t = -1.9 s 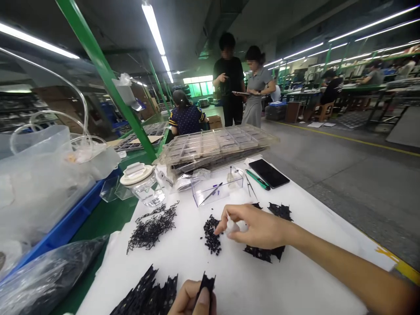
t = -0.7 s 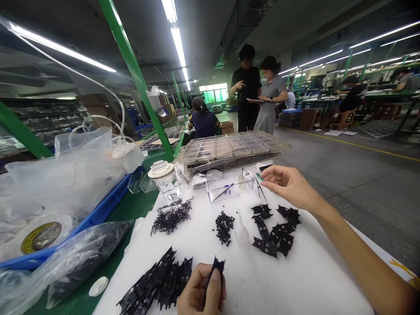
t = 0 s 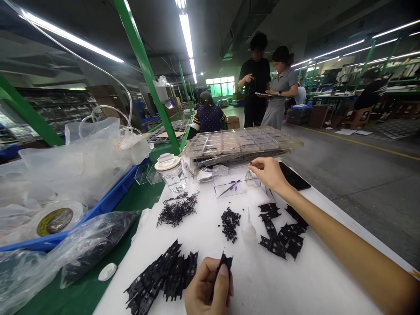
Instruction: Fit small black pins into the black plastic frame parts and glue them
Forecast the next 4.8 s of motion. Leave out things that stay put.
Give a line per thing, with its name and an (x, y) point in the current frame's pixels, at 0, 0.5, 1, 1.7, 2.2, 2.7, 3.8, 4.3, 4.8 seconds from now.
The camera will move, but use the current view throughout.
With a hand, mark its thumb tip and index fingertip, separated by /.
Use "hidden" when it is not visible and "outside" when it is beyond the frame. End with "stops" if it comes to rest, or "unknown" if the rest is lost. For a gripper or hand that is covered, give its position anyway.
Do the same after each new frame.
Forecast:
black plastic frame part: hidden (229, 264) (228, 264) (227, 264) (227, 263) (222, 260) (223, 264) (224, 295) (221, 293)
thin applicator needle with black grip: (250, 169) (266, 152) (234, 218) (235, 223) (235, 218) (256, 166) (248, 176) stops
right hand: (247, 166)/(249, 166) (262, 154)/(262, 153) (233, 219)/(233, 213) (233, 222)/(235, 218) (235, 212)/(236, 208) (260, 160)/(259, 161) (251, 176)/(271, 190) (214, 261)/(246, 287) (214, 264)/(249, 281)

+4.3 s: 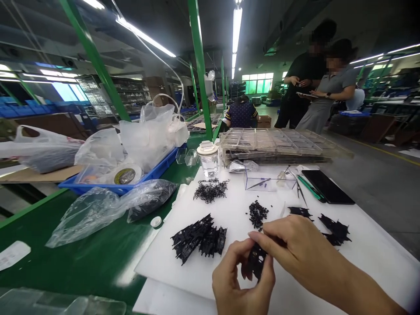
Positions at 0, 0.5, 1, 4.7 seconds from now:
black plastic frame part: (257, 258) (253, 257) (210, 240) hidden
left hand: (264, 254)/(259, 246) (258, 252)/(256, 250) (217, 233)/(209, 227) (264, 238)/(269, 227)
right hand: (251, 231)/(275, 261) (250, 233)/(279, 258) (307, 214)/(338, 239) unknown

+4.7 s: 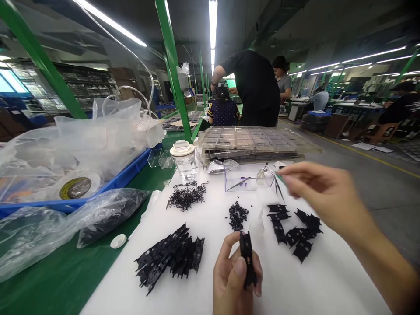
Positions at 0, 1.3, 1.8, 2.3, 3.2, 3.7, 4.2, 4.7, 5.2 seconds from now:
black plastic frame part: (247, 259) (243, 246) hidden hidden (242, 255) stops
small black pin: hidden (252, 181) (244, 254) (237, 248) (235, 246) stops
left hand: (240, 255)/(247, 237) (234, 240)/(240, 228) unknown

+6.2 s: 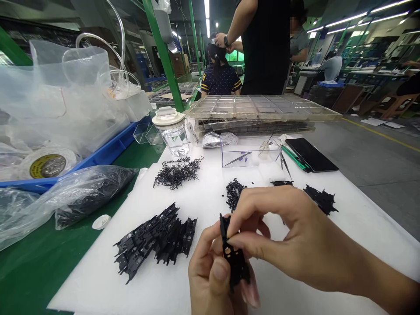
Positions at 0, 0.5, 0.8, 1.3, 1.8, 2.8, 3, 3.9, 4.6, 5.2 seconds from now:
black plastic frame part: (234, 253) (236, 266) (227, 263) (218, 258) (219, 254) (219, 251) (220, 252) (237, 262) (235, 257) (236, 253)
small black pin: hidden hidden hidden hidden hidden hidden (253, 188) (246, 254) (241, 240) (240, 240)
left hand: (221, 253)/(227, 223) (215, 271)/(233, 238) (205, 270)/(223, 228) (196, 250)/(218, 224) (199, 245)/(219, 217) (201, 239)/(223, 219) (201, 239)/(223, 220) (218, 257)/(226, 226) (225, 253)/(227, 224) (224, 244)/(228, 222)
right hand: (233, 243)/(234, 242) (217, 248)/(207, 234) (252, 250)/(223, 205) (261, 174)/(256, 177) (253, 187)/(249, 193) (258, 186)/(256, 194) (257, 186)/(257, 194) (250, 257)/(252, 273) (246, 240)/(251, 257) (246, 241)/(248, 255)

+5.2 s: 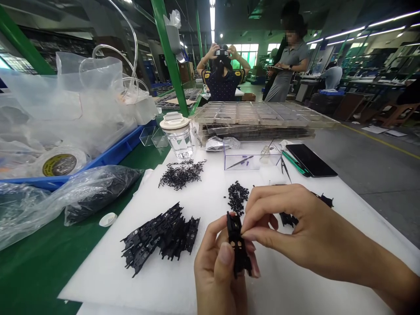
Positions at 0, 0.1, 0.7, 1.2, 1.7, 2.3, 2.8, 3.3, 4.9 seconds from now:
black plastic frame part: (238, 244) (238, 244) (237, 243) (236, 243) (238, 241) (241, 240) (235, 241) (235, 248) (226, 258)
left hand: (228, 235)/(231, 218) (227, 234)/(232, 218) (224, 232)/(233, 219) (225, 231)/(233, 219) (227, 229)/(236, 217) (236, 228)/(241, 221) (222, 229)/(231, 217) (222, 237)/(233, 224) (210, 243)/(226, 236)
right hand: (247, 236)/(249, 248) (247, 235)/(249, 247) (245, 230)/(249, 244) (246, 231)/(251, 245) (246, 233)/(252, 246) (249, 228)/(250, 243) (240, 213)/(255, 232) (229, 229)/(253, 254) (223, 238)/(247, 268)

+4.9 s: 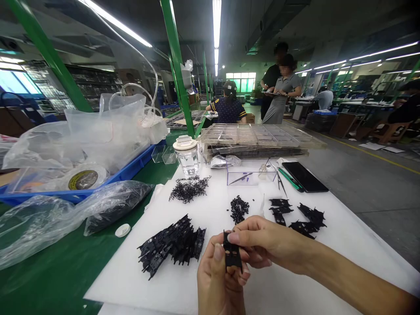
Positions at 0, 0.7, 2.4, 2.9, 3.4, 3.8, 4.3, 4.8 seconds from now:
black plastic frame part: (232, 252) (235, 252) hidden (235, 241) (235, 241) (240, 245) stops
translucent white glue bottle: (261, 211) (261, 211) (261, 211) (265, 195) (288, 204) (277, 203) (271, 205) (272, 206)
right hand: (229, 236)/(248, 262) (224, 229)/(243, 256) (289, 180)/(302, 184) (258, 197)/(255, 201) (267, 203)/(268, 199) (269, 196)/(263, 221) (261, 199)/(259, 222) (261, 200)/(259, 222)

